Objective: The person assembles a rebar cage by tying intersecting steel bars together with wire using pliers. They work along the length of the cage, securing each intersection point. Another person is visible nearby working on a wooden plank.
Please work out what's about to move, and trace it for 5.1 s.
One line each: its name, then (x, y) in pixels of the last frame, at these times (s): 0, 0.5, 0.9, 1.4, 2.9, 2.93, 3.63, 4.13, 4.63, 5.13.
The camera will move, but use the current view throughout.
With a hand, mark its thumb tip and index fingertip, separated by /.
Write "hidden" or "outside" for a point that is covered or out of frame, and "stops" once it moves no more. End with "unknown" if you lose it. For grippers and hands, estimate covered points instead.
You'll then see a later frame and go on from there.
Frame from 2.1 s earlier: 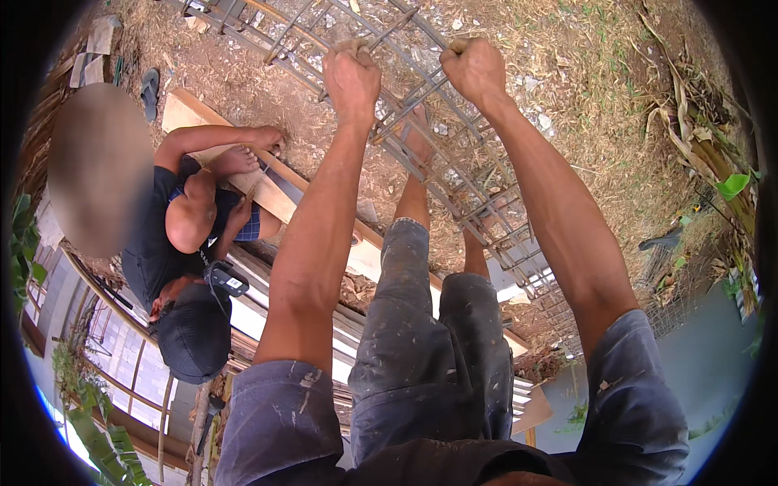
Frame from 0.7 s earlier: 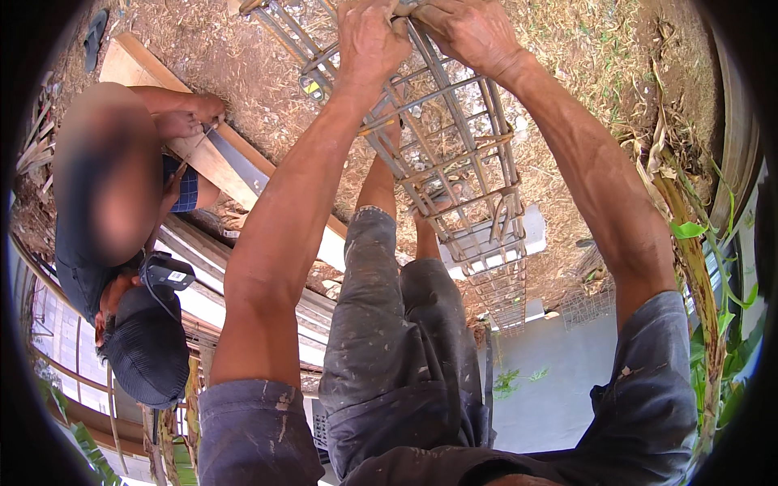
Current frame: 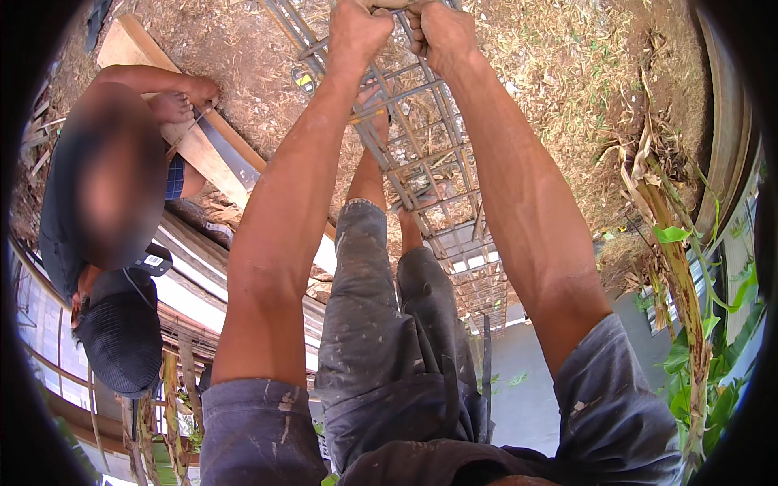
long-handled steel pliers: (479, 219) (485, 214) (504, 207) (464, 73) (456, 31) (452, 33) (463, 59) (420, 72) (422, 97) (445, 215)
left hand: (375, 10)/outside (356, 7)/outside (392, 96)/(392, 81) (424, 47)/(439, 58) (454, 7)/(465, 19) (452, 10)/(466, 21) (467, 46)/(466, 48) (449, 46)/(454, 68) (434, 53)/(410, 48) (428, 211)/(421, 201)
right hand: (418, 18)/(415, 25) (467, 219)/(505, 198) (489, 222)/(497, 208) (472, 88)/(461, 91) (509, 65)/(509, 59) (496, 73)/(503, 77) (480, 120)/(504, 117) (431, 87)/(412, 110) (430, 112)/(397, 139) (427, 239)/(421, 243)

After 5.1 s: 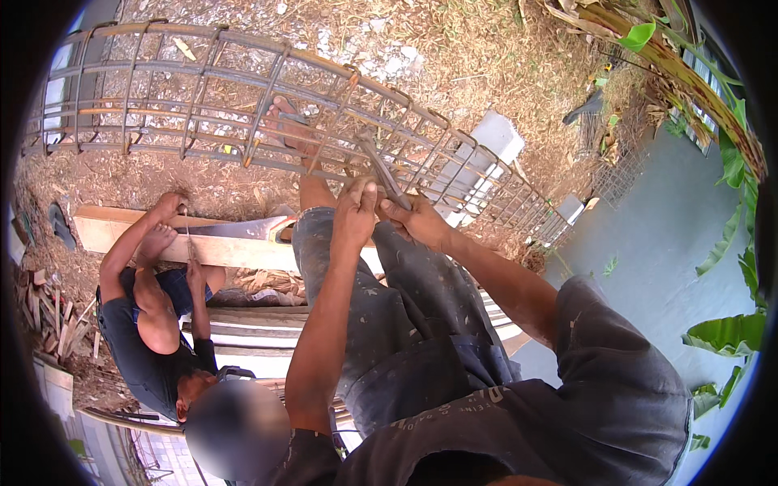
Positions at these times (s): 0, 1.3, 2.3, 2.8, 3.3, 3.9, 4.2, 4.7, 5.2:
long-handled steel pliers: (384, 174) (450, 181) stops
thin tie wire strands: hidden hidden hidden hidden hidden hidden hidden (497, 268) (530, 288)
left hand: (365, 181)/(362, 174) (394, 242)/(386, 236) (465, 258)/(461, 253) (462, 252)/(459, 245) (465, 261)/(463, 254) (465, 261)/(462, 253) (460, 263)/(461, 254) (453, 263)/(454, 256) (450, 251)/(447, 244)
right hand: (383, 204)/(387, 209) (404, 306)/(401, 305) (457, 245)/(456, 245) (459, 258)/(460, 258) (460, 264)/(458, 264) (462, 270)/(459, 270) (462, 269)/(458, 269) (508, 267)/(506, 269) (533, 307)/(530, 309)

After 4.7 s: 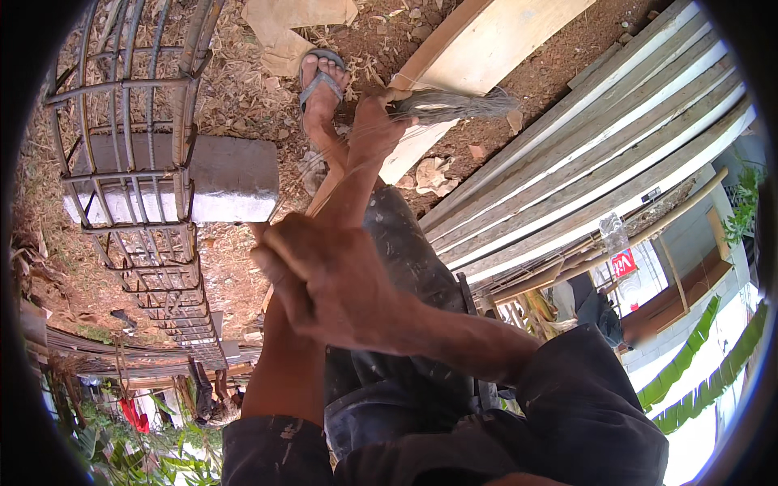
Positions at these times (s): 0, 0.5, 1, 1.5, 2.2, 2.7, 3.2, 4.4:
thin tie wire strands: (353, 182) (343, 442) (245, 378) (237, 415) (245, 424) (231, 370) (210, 364) (190, 308)
left hand: (408, 120)/(400, 96) (338, 156)/(329, 143) (253, 323)/(250, 313) (319, 308)/(320, 296) (325, 278)/(328, 269) (291, 253)/(305, 255) (291, 247)/(305, 250) (301, 258)/(305, 253)
right hand: (270, 277)/(286, 272) outside/(394, 483) (274, 402)/(287, 394) (255, 427)/(261, 422) (254, 435)/(256, 430) (229, 379)/(232, 371) (210, 371)/(211, 363) (193, 310)/(191, 303)

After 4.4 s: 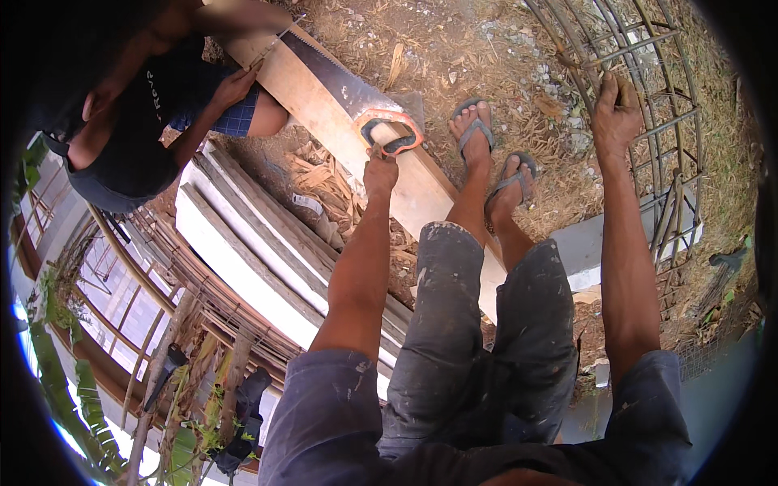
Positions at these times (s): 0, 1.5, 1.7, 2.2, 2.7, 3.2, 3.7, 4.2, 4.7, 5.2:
thin tie wire strands: (610, 75) (629, 94) (655, 128) (568, 183) (588, 236) (584, 253) (564, 301) (599, 294) (625, 331) (611, 346)
left hand: (392, 155)/(377, 147) (444, 81)/(453, 74) (517, 74)/(531, 70) (619, 152)/(614, 161) (697, 184)/(694, 189) (679, 166)/(678, 167) (686, 123)/(685, 127) (667, 83)/(672, 89) (651, 57)/(659, 48) (654, 52)/(663, 42)
right hand: (607, 75)/(605, 76) (621, 88)/(616, 90) (643, 122)/(644, 125) (547, 188)/(549, 189) (556, 248)/(564, 244) (570, 269)/(567, 270) (555, 338)/(552, 334) (587, 314)/(587, 317) (609, 345)/(606, 335) (595, 336)/(588, 333)

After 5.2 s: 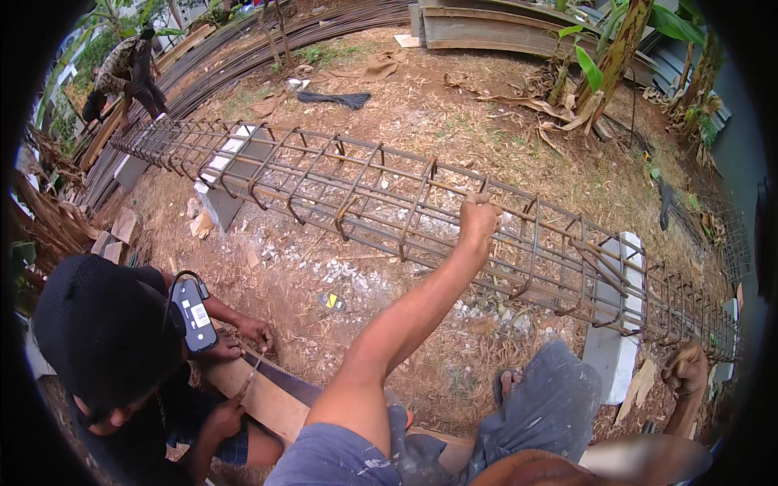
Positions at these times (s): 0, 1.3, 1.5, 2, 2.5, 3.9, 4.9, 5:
thin tie wire strands: (675, 346) hidden (657, 271) (574, 303) (581, 299) (600, 359) (639, 330) (626, 356)
left hand: (492, 207)/(490, 194) (572, 353)/(578, 323) (592, 256)/(586, 253) (550, 231)/(549, 230) (538, 223)/(541, 224) (490, 225)/(493, 222) (483, 271)/(494, 253) (477, 284)/(491, 270)

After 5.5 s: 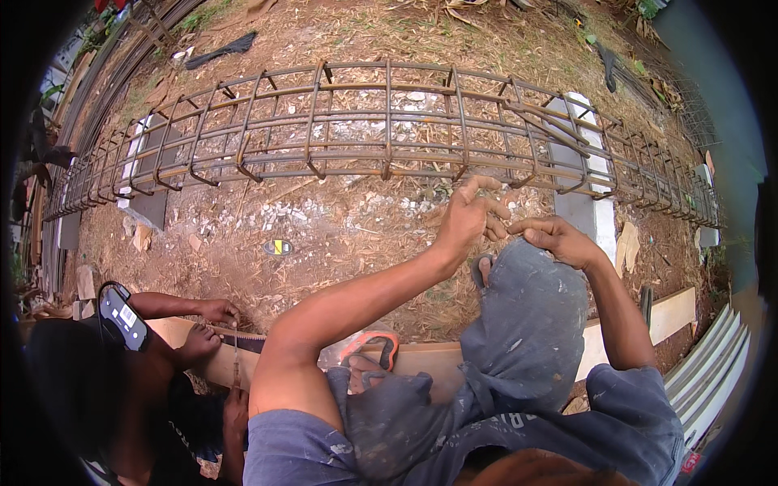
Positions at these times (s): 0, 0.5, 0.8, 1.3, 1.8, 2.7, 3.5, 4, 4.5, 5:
thin tie wire strands: (504, 227) (473, 167) (411, 116) (304, 101) (280, 111) (252, 119) (252, 118) (251, 117) (243, 129) (251, 127)
left hand: (486, 201)/(498, 188) (455, 155)/(444, 146) (391, 129)/(381, 120) (278, 128)/(275, 125) (285, 123)/(286, 121) (238, 132)/(239, 123) (229, 105)/(230, 99) (226, 94)/(227, 91) (220, 117)/(214, 117) (253, 149)/(257, 139)
right hand: (525, 229)/(515, 234) (502, 187)/(487, 172) (459, 119)/(441, 107) (339, 78)/(321, 78) (284, 94)/(285, 94) (263, 108)/(271, 107) (259, 118)/(265, 121) (265, 117)/(261, 122) (263, 131)/(263, 127) (262, 122)/(258, 130)

